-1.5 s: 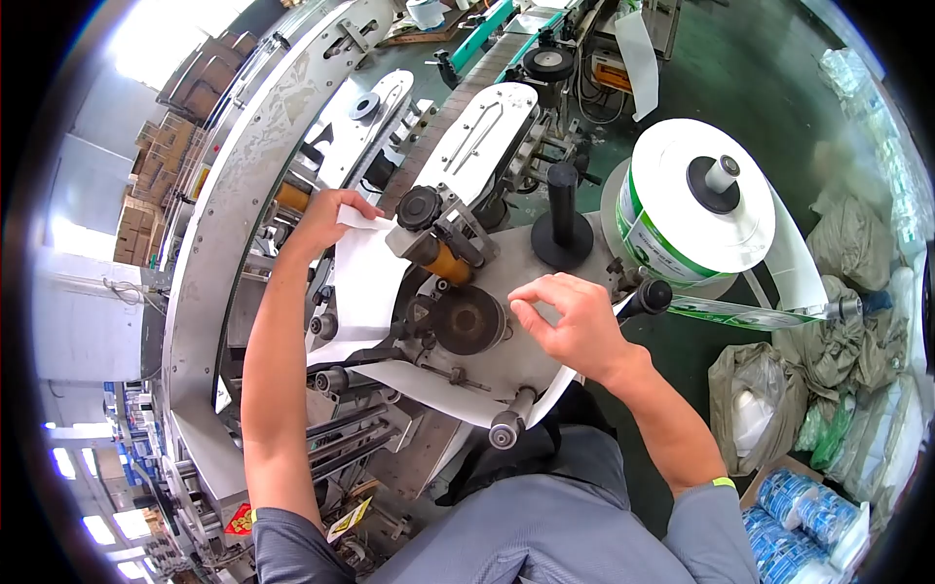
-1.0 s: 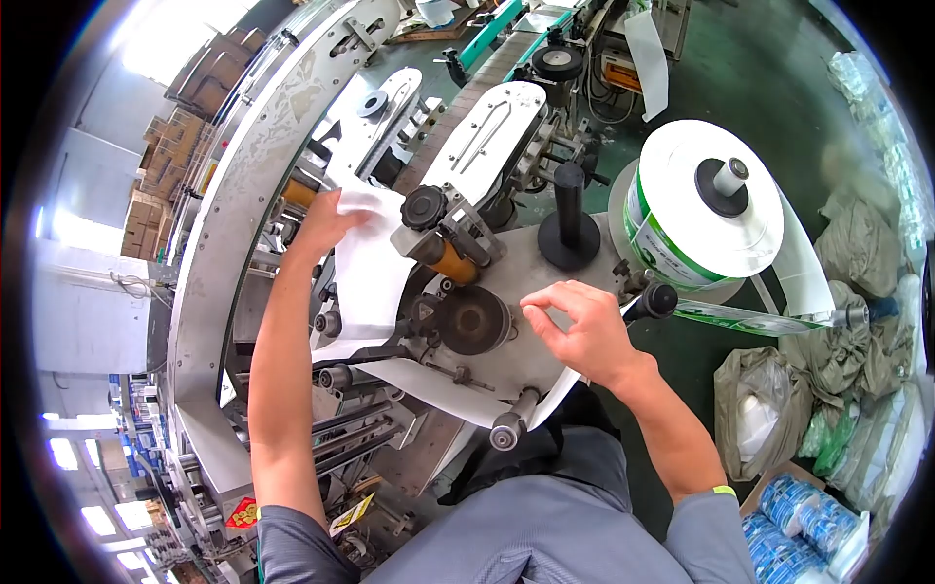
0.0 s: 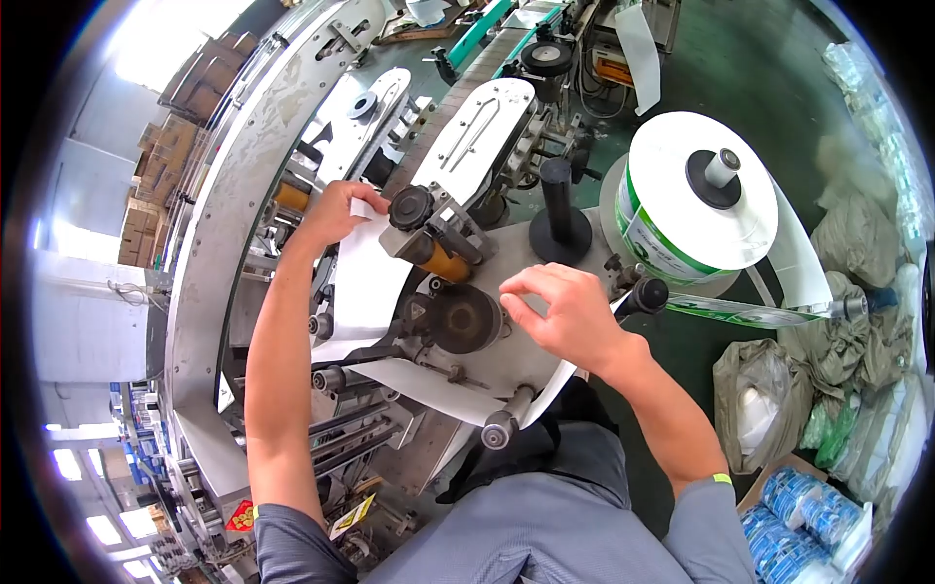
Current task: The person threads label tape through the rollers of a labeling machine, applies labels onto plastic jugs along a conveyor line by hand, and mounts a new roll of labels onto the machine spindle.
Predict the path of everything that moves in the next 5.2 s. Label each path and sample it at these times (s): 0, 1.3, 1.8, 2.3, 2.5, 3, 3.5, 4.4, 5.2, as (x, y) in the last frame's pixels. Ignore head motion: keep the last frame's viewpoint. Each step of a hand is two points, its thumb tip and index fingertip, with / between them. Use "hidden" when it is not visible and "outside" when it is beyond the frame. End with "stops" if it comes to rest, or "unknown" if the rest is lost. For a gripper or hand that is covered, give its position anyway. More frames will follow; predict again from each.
left hand: (369, 223)/(378, 213) (329, 228)/(333, 218) (364, 226)/(373, 217) (367, 213)/(376, 204) (352, 207)/(362, 198) (357, 214)/(362, 212) (369, 216)/(376, 212) (371, 219)/(375, 215) (401, 221)/(419, 204)
right hand: (509, 302)/(514, 296) (395, 165)/(400, 165) (515, 271)/(499, 256) (519, 275)/(508, 263) (520, 279)/(509, 265) (513, 289)/(503, 278) (510, 294)/(500, 282) (497, 267)/(494, 265) (458, 257)/(468, 254)

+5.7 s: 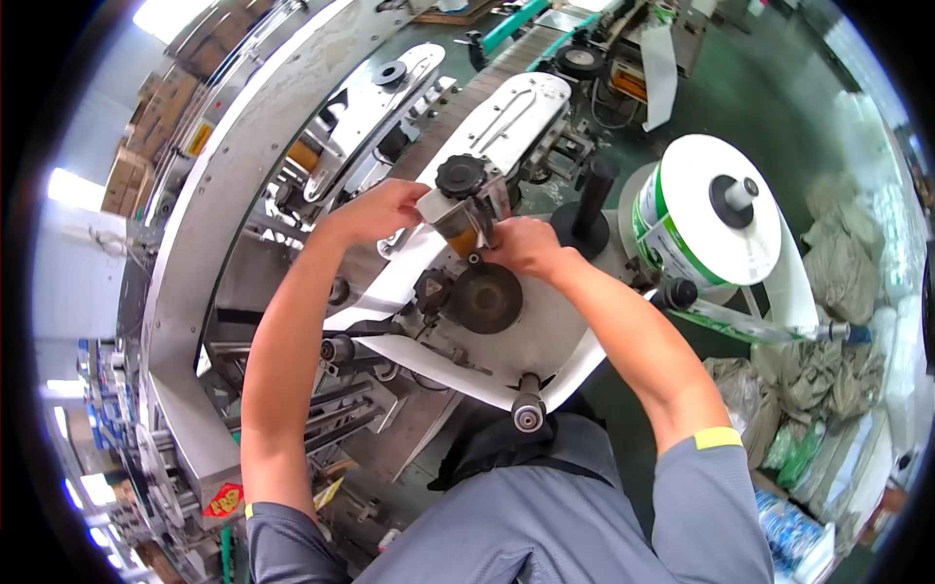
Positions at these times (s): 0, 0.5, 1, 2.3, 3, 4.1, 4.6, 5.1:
label tape with white backing: (405, 270) (409, 277) (351, 316) (360, 323) (363, 328) stops
left hand: (419, 220)/(439, 209) (217, 332)/(214, 312) (256, 366)/(292, 343) (265, 351)/(308, 343) (257, 369)/(295, 350) stops
right hand: (488, 254)/(500, 249) (484, 231)/(500, 234) (502, 243)/(502, 221) (522, 260)/(555, 225) (554, 269)/(570, 228) (557, 262)/(560, 218) (559, 262)/(563, 217) (558, 266)/(566, 223)

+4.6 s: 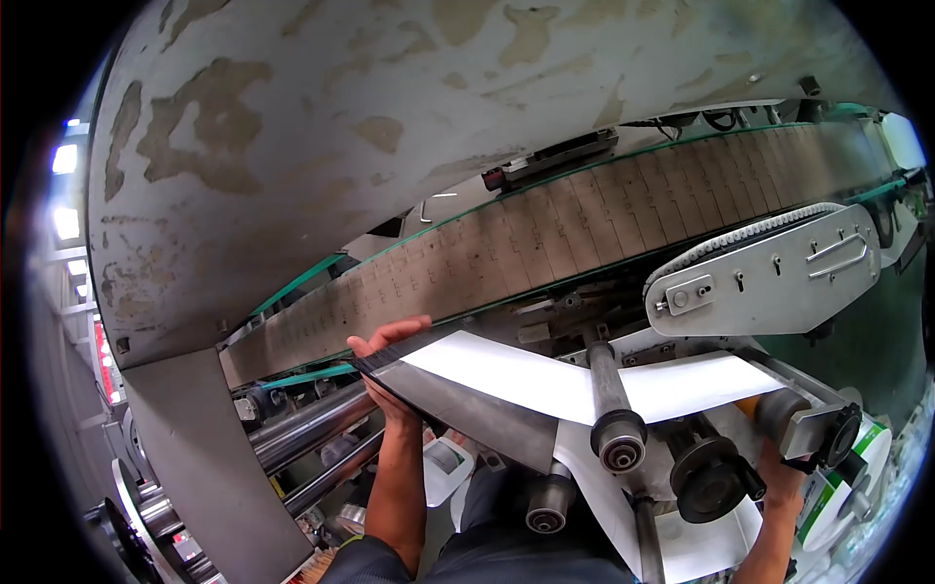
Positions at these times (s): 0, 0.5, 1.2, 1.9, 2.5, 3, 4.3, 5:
label tape with white backing: (548, 384) (551, 388) (550, 387) (551, 390) (552, 386) (554, 387) (554, 387) (664, 371)
left hand: (344, 345)/(414, 328) (348, 339)/(417, 326) (340, 341)/(410, 326) (353, 341)/(418, 326) (348, 344)/(416, 327) (349, 339)/(415, 324) (354, 341)/(420, 325) (356, 521)/(330, 420)
right hand: (760, 446)/(797, 415) (755, 445)/(792, 414) (764, 447)/(795, 420) (753, 450)/(792, 418) (767, 446)/(795, 417) (768, 451)/(796, 425) (763, 442)/(796, 412) (773, 418)/(781, 411)

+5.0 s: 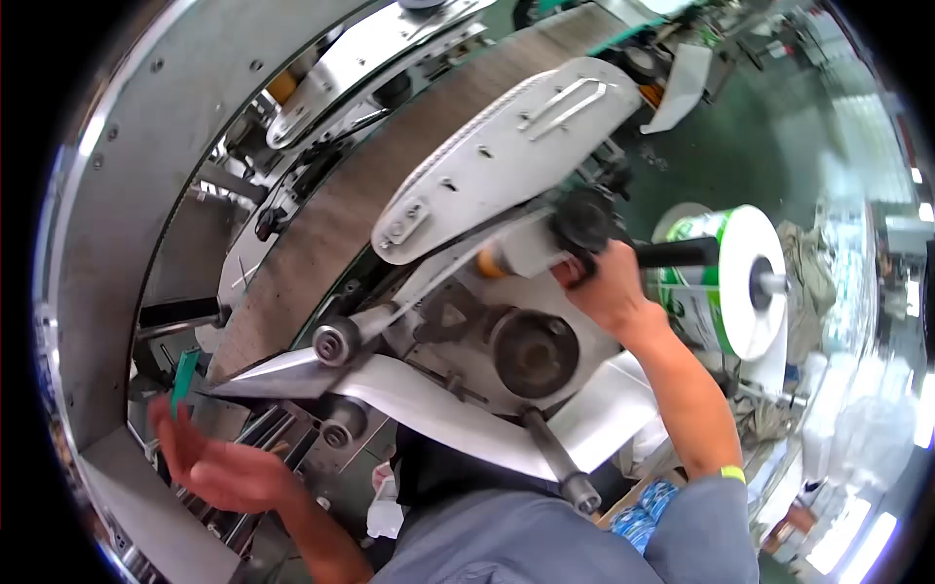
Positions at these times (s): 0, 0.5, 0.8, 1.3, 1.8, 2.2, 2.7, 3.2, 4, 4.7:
label tape with white backing: (416, 286) (418, 287) (417, 288) (416, 285) (441, 316) stops
black star knob: (584, 219) (574, 209) (571, 214) (554, 202) (546, 197) (549, 191) (583, 188) stops
left hand: (200, 460)/(173, 401) (591, 275)/(635, 214) (573, 266)/(653, 228) (573, 257)/(643, 223) (560, 245)/(635, 216) (551, 249)/(618, 217) (475, 401)/(521, 374) (352, 480)/(341, 472) (360, 477)/(349, 472) (368, 466)/(359, 461)
right hand: (559, 264)/(564, 253) (548, 259)/(556, 261) (546, 259)/(554, 260) (544, 259)/(552, 258) (591, 323)/(579, 298) (604, 284)/(608, 290) (623, 278)/(595, 283) (621, 270)/(594, 276) (625, 266)/(592, 278) (626, 275)/(591, 291)

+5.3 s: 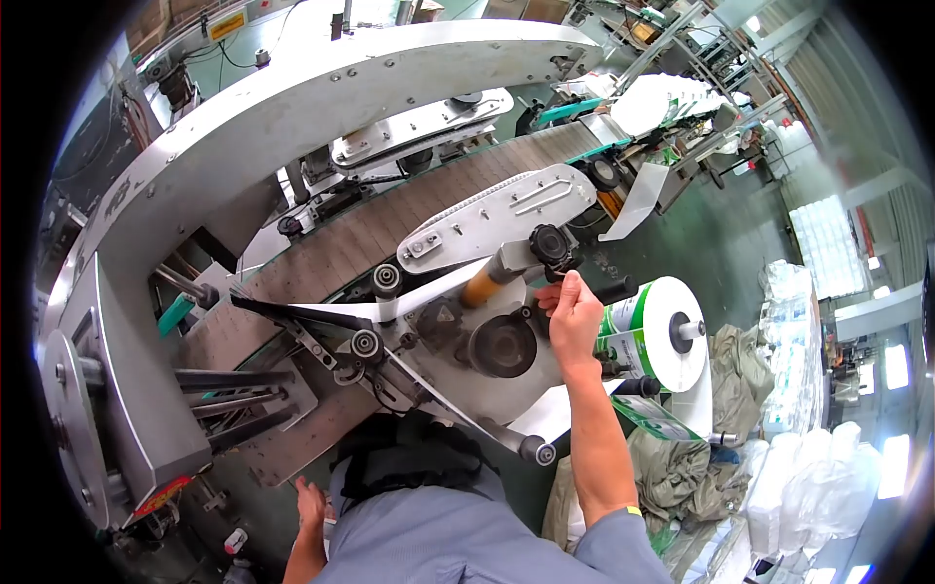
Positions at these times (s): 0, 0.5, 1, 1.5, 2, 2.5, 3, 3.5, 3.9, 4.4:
left hand: (309, 484)/(302, 478) (326, 504)/(324, 500) (386, 546)/(389, 543) (413, 569)/(417, 568) (471, 478)/(469, 477) (596, 482)/(600, 485) (647, 343)/(642, 346) (700, 149)/(687, 142) (664, 109)/(657, 110) (663, 119)/(662, 119)
right hand: (571, 271)/(549, 292) (569, 273)/(546, 295) (585, 474)/(576, 449) (607, 506)/(603, 507) (622, 498)/(616, 500) (701, 401)/(697, 402) (724, 335)/(720, 336) (712, 214)/(708, 214) (680, 113)/(674, 108) (672, 116)/(673, 114)

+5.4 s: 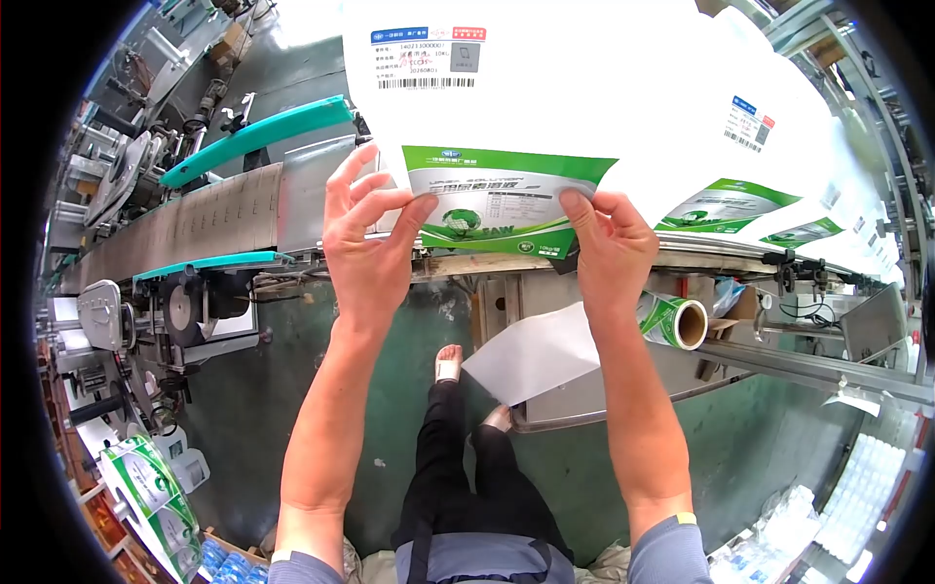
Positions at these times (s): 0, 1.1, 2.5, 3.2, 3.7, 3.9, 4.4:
green and silver label: (504, 201) (516, 174) (533, 187) stops
green and silver label: (726, 206) (726, 206) (733, 236) (731, 320) (734, 285) (746, 288) (729, 301)
left hand: (432, 202)/(424, 193) (524, 225)/(527, 207) (712, 241)/(699, 240) (732, 381)/(731, 334) (719, 304)/(671, 244) (720, 295)/(676, 246) (696, 298)/(689, 287)
right hand: (563, 197)/(568, 200) outside (766, 270)/(768, 271) (761, 302)/(764, 306) (779, 297)/(780, 302) (776, 307)/(779, 307) (769, 311)/(779, 315)

